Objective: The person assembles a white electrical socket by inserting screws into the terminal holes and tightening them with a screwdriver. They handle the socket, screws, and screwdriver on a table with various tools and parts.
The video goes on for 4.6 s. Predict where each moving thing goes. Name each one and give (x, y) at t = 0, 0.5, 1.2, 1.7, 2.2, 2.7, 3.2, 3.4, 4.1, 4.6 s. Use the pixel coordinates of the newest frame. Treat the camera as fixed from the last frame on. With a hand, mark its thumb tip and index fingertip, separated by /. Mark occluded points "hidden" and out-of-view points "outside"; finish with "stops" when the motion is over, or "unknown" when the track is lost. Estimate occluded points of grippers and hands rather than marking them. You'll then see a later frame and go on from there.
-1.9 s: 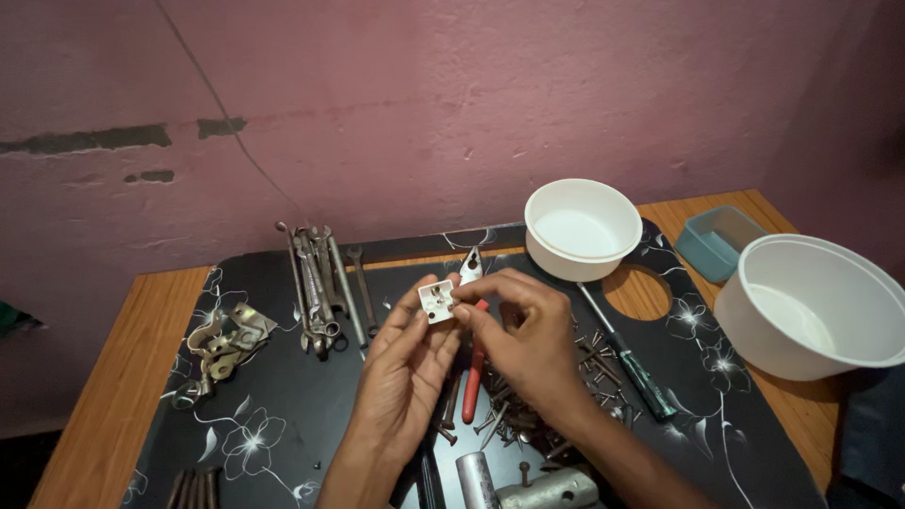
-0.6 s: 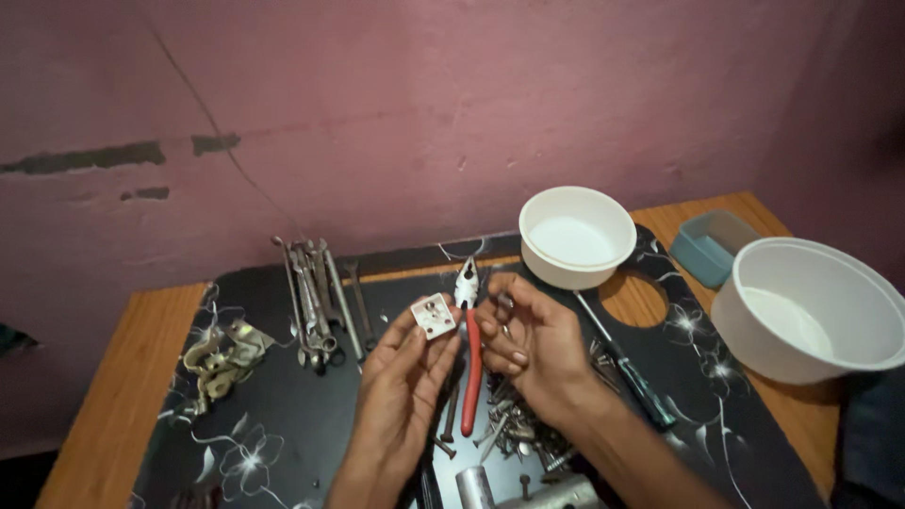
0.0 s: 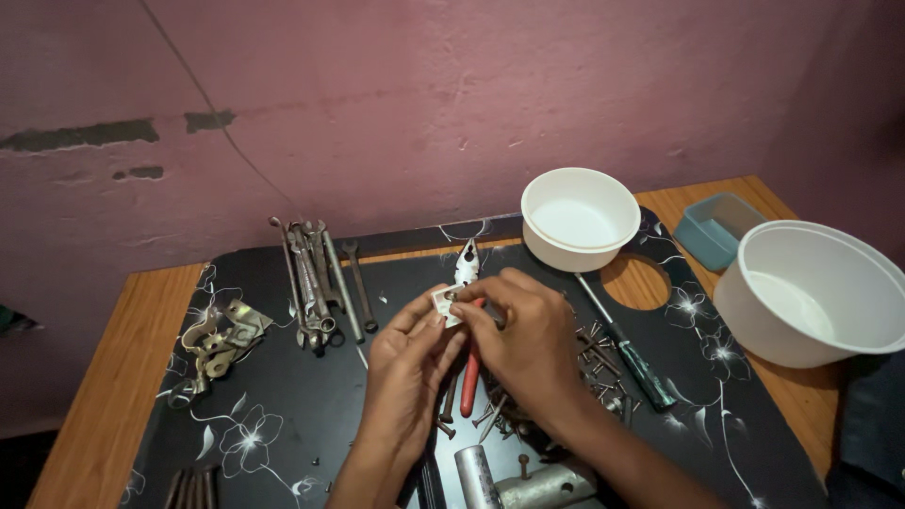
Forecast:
white square socket base: (448, 305) (450, 307) (445, 309) (439, 301) (448, 297) (453, 306) (430, 298) (428, 299) (420, 306) (424, 310)
left hand: (436, 315)/(444, 293) (437, 316)/(446, 297) (431, 314)/(440, 299) (410, 306)/(427, 302) (430, 313)/(433, 317) (429, 316)/(435, 312) (404, 304)/(432, 301) (408, 303)/(431, 300) (423, 316)/(424, 302) (420, 308)/(430, 303)
right hand: (461, 305)/(466, 295) (461, 308)/(472, 294) (458, 309)/(459, 298) (452, 321)/(446, 306) (464, 325)/(455, 305) (457, 325)/(452, 313) (507, 267)/(483, 262) (493, 277)/(478, 277) (480, 282)/(460, 289) (458, 299)/(459, 302)

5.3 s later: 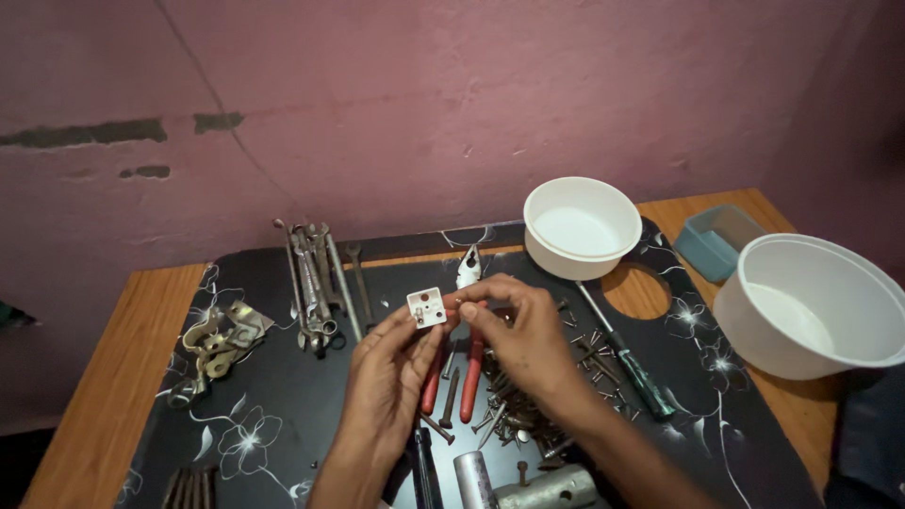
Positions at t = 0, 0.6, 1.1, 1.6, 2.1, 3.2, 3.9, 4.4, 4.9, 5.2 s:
white square socket base: (427, 307) (432, 306) (440, 306) (436, 306) (432, 303) (438, 305) (441, 305) stops
left hand: (410, 319)/(429, 302) (418, 318)/(430, 304) (427, 320)/(433, 306) (424, 316)/(431, 305) (418, 316)/(423, 303) (426, 319)/(430, 310) (428, 319)/(431, 308) stops

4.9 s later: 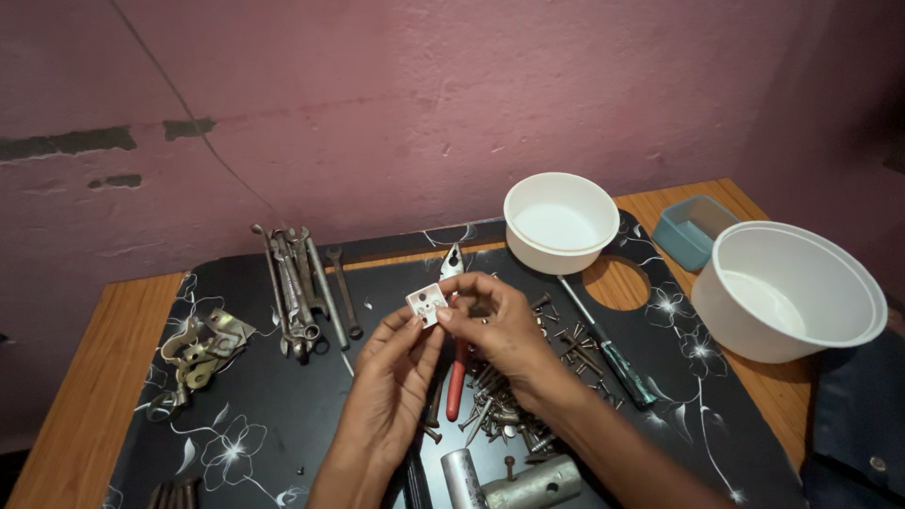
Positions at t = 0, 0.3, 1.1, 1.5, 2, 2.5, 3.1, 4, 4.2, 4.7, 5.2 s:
white square socket base: (427, 304) (430, 304) (436, 310) (437, 311) (419, 300) (407, 300) (415, 302) (432, 313) stops
small brass socket terminal: hidden hidden hidden (490, 318) (486, 295) (469, 292) (450, 289) (432, 301) stops
left hand: (413, 320)/(417, 310) (418, 320)/(422, 308) (428, 325)/(425, 314) (428, 324)/(428, 313) (405, 315)/(421, 300) (386, 312)/(409, 300) (400, 316)/(413, 298) (421, 322)/(428, 301) stops
right hand: (436, 315)/(439, 293) (448, 308)/(442, 294) (449, 313)/(446, 302) (446, 306)/(451, 300) (483, 306)/(465, 266) (461, 286)/(461, 276) (466, 277)/(438, 279) (448, 304)/(446, 290) (449, 306)/(442, 289) (469, 308)/(438, 288) (458, 302)/(447, 288)

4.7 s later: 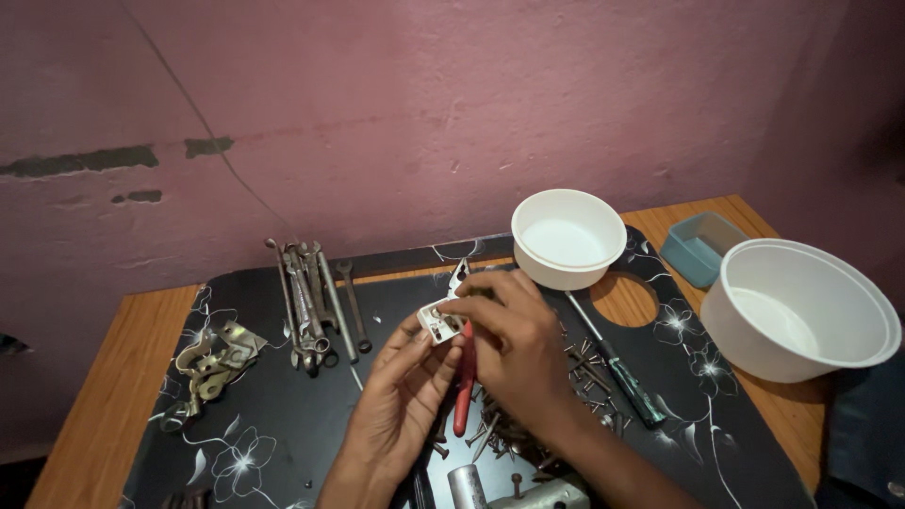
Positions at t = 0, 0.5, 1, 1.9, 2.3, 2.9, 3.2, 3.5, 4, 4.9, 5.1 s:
small brass socket terminal: (436, 312) (438, 312) (437, 308) (431, 310) (430, 307) (421, 319) stops
left hand: (424, 333)/(434, 313) (426, 332)/(433, 311) (425, 332)/(438, 309) (421, 332)/(431, 304) (427, 332)/(426, 302) (433, 340)/(427, 292) (438, 346)/(431, 295) (434, 348)/(425, 298) (437, 347)/(426, 298) (436, 346)/(423, 298) (432, 342)/(422, 297)
right hand: (478, 324)/(448, 303) (468, 317)/(457, 303) (470, 323)/(453, 304) (476, 327)/(448, 310) (473, 332)/(453, 313) (483, 333)/(455, 313) (464, 349)/(448, 332) (469, 345)/(451, 331) (468, 344)/(448, 327) (483, 331)/(455, 308) (486, 331)/(454, 303)

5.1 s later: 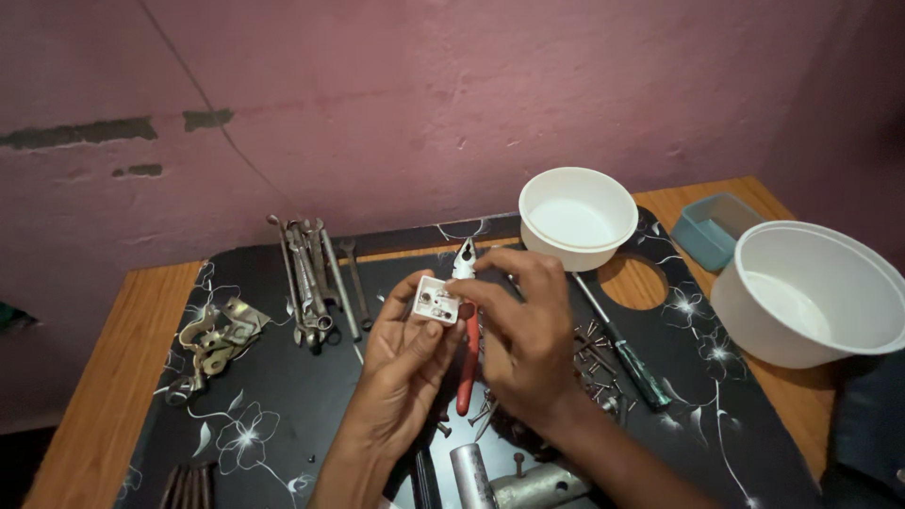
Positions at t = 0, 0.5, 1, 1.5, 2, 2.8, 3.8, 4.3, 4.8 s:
white square socket base: (437, 300) (394, 288) (203, 373) outside outside outside outside outside outside
white socket faceplate: hidden outside outside outside outside (418, 407) (400, 456) outside (375, 486)
small brass socket terminal: (426, 297) (327, 329) (185, 374) outside outside outside outside hidden hidden
left hand: (437, 322)/(427, 277) (394, 311)/(382, 269) (217, 403)/(184, 341) outside outside outside outside outside outside
right hand: (493, 311)/(460, 283) (501, 304)/(474, 271) (485, 295)/(458, 291) outside outside (394, 446)/(388, 440) outside/(351, 503) outside outside

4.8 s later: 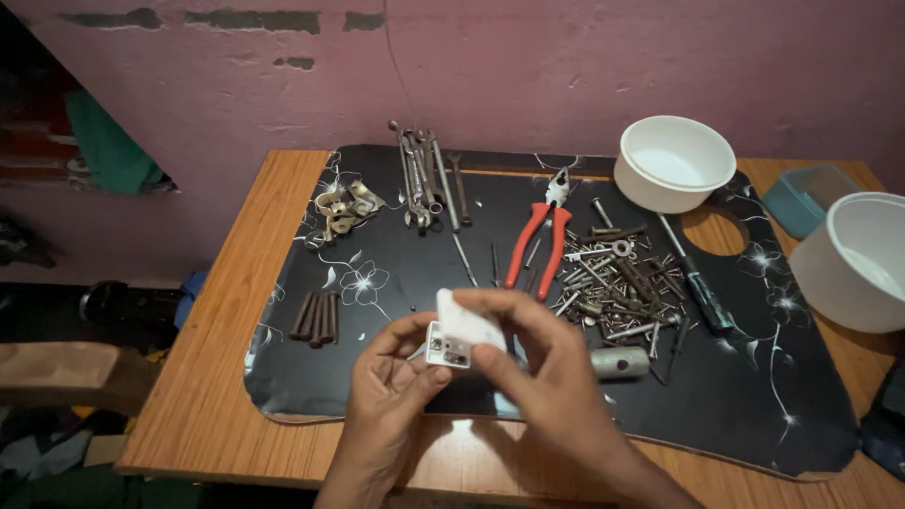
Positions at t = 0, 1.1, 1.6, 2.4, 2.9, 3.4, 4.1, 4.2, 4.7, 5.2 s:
white square socket base: (447, 346) (501, 347) (477, 312) (545, 298) (515, 288) (498, 297) (519, 289) (524, 286) (529, 287) (532, 299)
white socket faceplate: (471, 321) (495, 302) (471, 275) (519, 261) (500, 249) (495, 253) (502, 248) (502, 245) (492, 240) (509, 258)
left hand: (447, 369)/(437, 316) (502, 368)/(498, 320) (479, 335)/(464, 285) (559, 333)/(528, 282) (523, 320)/(496, 264) (496, 327)/(482, 264) (522, 326)/(498, 262) (515, 319)/(499, 258) (478, 279)/(489, 255) (496, 266)/(471, 232)
right hand: (470, 349)/(462, 300) (521, 307)/(526, 297) (535, 339)/(529, 315) (517, 309)/(564, 302) (515, 323)/(550, 295) (521, 326)/(536, 301) (531, 313)/(547, 293) (532, 310)/(555, 289) (544, 311)/(561, 281) (553, 312)/(567, 286)

